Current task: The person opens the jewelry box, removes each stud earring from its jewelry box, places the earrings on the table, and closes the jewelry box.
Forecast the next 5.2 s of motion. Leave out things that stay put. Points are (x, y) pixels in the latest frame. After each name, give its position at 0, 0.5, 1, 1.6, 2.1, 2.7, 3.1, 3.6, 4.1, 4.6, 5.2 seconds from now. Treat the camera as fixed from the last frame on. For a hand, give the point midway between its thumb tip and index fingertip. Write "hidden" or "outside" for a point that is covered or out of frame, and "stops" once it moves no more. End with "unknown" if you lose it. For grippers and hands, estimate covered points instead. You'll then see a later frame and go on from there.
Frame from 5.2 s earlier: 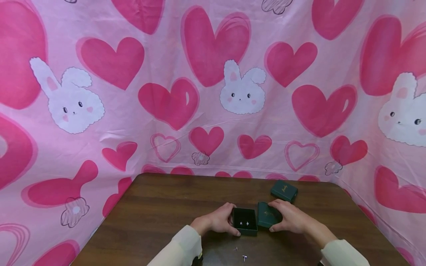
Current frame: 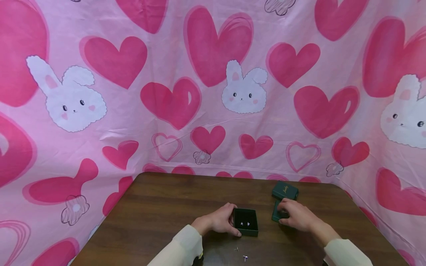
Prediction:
right hand: (280, 220) (277, 220) (271, 219) (265, 220) (260, 221) (252, 225) (250, 225) (248, 227) stops

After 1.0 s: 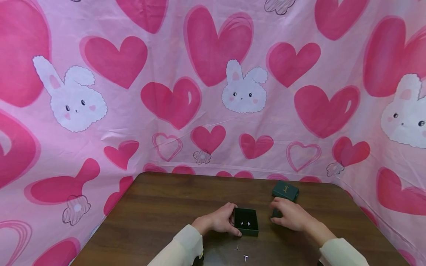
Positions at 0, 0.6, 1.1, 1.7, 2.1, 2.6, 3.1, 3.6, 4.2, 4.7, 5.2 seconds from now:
right hand: (271, 218) (265, 219) (260, 221) (252, 224) (251, 225) (248, 226) stops

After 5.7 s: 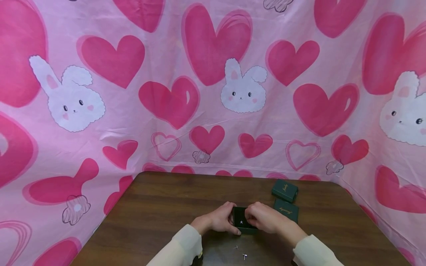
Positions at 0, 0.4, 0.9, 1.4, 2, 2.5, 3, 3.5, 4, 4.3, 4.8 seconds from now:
right hand: (248, 226) (249, 229) (249, 230) (249, 229) (250, 232) (248, 236) (247, 243) (246, 252) (246, 254) (245, 251) (246, 244)

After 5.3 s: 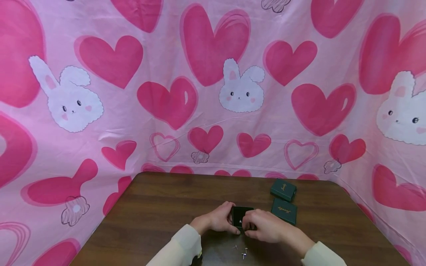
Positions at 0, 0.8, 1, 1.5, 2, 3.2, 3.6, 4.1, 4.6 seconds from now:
right hand: (245, 237) (243, 228) (242, 226) (240, 224) (240, 226) (240, 226) (241, 225) stops

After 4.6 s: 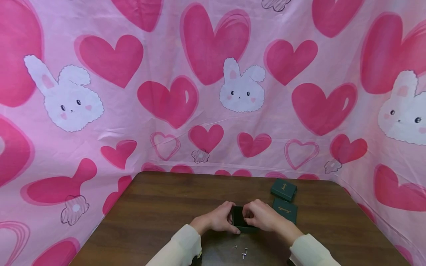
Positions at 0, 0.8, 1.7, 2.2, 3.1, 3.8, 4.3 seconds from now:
right hand: (244, 223) (247, 224) (245, 232) (244, 238) (246, 248) (248, 240) (250, 234)

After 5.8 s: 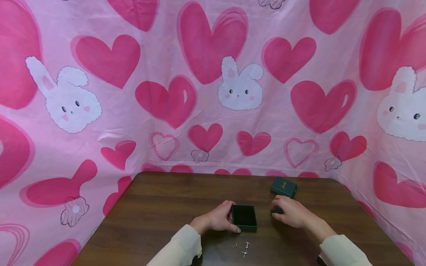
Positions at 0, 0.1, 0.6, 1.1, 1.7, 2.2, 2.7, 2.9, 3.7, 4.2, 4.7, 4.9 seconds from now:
dark green jewelry box lid: (278, 210) (278, 210) (278, 210) (283, 209) (282, 208) (281, 208) (275, 207) (272, 207) (266, 208) (262, 210) (257, 210) (255, 210)
right hand: (273, 216) (275, 217) (281, 215) (281, 211) (282, 210) (280, 210) (273, 210) (271, 209) (265, 211) (261, 213) (256, 212) (254, 213)

